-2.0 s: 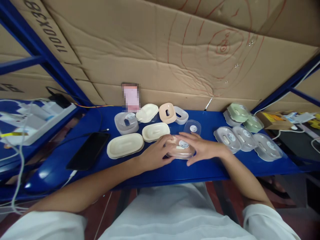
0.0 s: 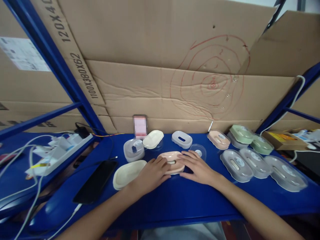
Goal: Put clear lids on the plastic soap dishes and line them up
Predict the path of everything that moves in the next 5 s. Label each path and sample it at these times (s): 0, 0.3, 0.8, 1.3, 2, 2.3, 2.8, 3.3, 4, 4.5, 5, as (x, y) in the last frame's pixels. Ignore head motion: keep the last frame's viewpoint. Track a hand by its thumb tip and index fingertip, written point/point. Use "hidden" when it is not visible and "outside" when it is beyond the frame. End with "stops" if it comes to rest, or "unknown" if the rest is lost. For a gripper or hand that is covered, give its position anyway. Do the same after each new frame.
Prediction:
clear lid with sticker: (198, 153) (198, 153) (198, 153) (197, 157) (176, 169) (179, 170) (210, 147) stops
cream soap dish base: (173, 171) (173, 170) (172, 171) (177, 182) hidden hidden hidden hidden hidden hidden hidden
peach soap dish insert: (171, 161) (170, 158) (172, 161) (176, 171) (175, 171) (178, 172) (210, 148) stops
cream soap dish base: (129, 174) (129, 174) (129, 174) (129, 174) (129, 174) (129, 174) (148, 169) (168, 170) (171, 172) hidden hidden
grey soap dish insert: (182, 139) (182, 139) (182, 139) (182, 139) (182, 139) (182, 139) (182, 141) (178, 155) (171, 162) (173, 164) (175, 162)
clear lid with sticker: (136, 147) (136, 147) (136, 147) (136, 147) (136, 147) (136, 147) (136, 147) (136, 147) (136, 147) (136, 147) (153, 153)
left hand: (168, 176)/(173, 166) (167, 171)/(170, 164) (165, 173)/(172, 167) (164, 182)/(173, 177) (172, 182)/(175, 155) (172, 179)/(174, 157) (169, 174)/(168, 169) (171, 179)/(170, 152) (167, 174)/(169, 156) (164, 163)/(166, 152) unknown
right hand: (181, 173)/(176, 162) (180, 168)/(173, 162) (180, 172)/(175, 166) (198, 168)/(194, 157) (180, 182)/(171, 169) (184, 181)/(175, 167) (189, 155)/(187, 143) (187, 159)/(182, 155) (180, 173)/(174, 166) (181, 172)/(176, 165) (183, 172)/(176, 164)

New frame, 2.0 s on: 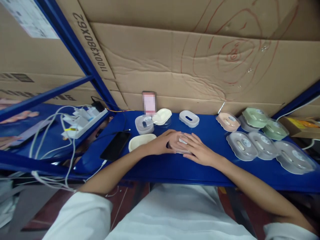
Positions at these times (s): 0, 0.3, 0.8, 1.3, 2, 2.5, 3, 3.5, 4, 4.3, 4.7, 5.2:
clear lid with sticker: (182, 142) (184, 143) (218, 125) stops
peach soap dish insert: (181, 143) (183, 145) (217, 127) stops
cream soap dish base: (141, 141) (141, 141) (157, 140) (175, 143) (177, 145) hidden hidden hidden hidden hidden hidden hidden
grey soap dish insert: (189, 119) (189, 119) (189, 118) (185, 130) (178, 136) (180, 138) (181, 136) (180, 138) (178, 139) (179, 138) (180, 138) (197, 124)
clear lid with sticker: (146, 122) (146, 122) (146, 122) (146, 122) (146, 122) (146, 122) (161, 128) (179, 135) (178, 136) (179, 136) (180, 136) (198, 123)
cream soap dish base: (162, 116) (162, 116) (162, 116) (162, 116) (162, 116) (162, 116) (162, 116) (162, 116) (162, 116) (162, 116) (162, 116) (179, 134)
left hand: (178, 153)/(181, 131) (177, 151)/(181, 133) (175, 146)/(174, 143) (177, 151)/(177, 129) (173, 147)/(176, 132) (171, 137)/(173, 129) unknown
right hand: (185, 154)/(177, 143) (188, 154)/(181, 142) (195, 133)/(194, 122) (193, 135)/(188, 132) (185, 146)/(180, 141) (186, 146)/(182, 141) (188, 146)/(181, 140) (186, 147)/(181, 134) (187, 147)/(182, 135) stops

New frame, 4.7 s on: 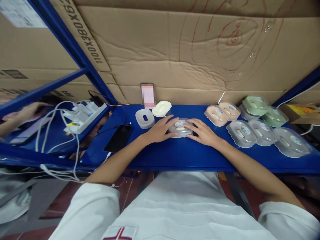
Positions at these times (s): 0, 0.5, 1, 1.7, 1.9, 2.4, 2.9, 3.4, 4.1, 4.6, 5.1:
grey soap dish insert: (181, 129) (198, 114) stops
clear lid with sticker: (181, 127) (198, 113) stops
cream soap dish base: (162, 109) (179, 125) (182, 135) (181, 136) (181, 138) (182, 136) hidden hidden hidden hidden hidden
grey soap dish insert: (145, 119) (145, 119) (145, 119) (174, 125) (182, 129) (183, 128) (187, 126) (187, 128) (184, 126) (183, 126) (172, 121)
clear lid with sticker: hidden (168, 114) (168, 114) (168, 114) (168, 114) (168, 114) (166, 118) (187, 125) (184, 124) (183, 124) (173, 120)
left hand: (176, 133)/(177, 118) (172, 133)/(176, 133) (169, 124)/(168, 117) (164, 132)/(165, 130) (173, 138)/(176, 135) (176, 134)/(178, 127) (167, 125)/(163, 121) (178, 133)/(182, 126) (178, 132)/(178, 123) (177, 133)/(175, 127) (171, 128)/(168, 119)
right hand: (188, 135)/(183, 125) (189, 135)/(183, 125) (187, 142)/(183, 135) (186, 142)/(183, 123) (187, 141)/(181, 130) (189, 137)/(185, 131) (190, 137)/(188, 132) (189, 137)/(185, 122) (190, 134)/(187, 121) (189, 133)/(184, 121) (195, 124)/(196, 113)

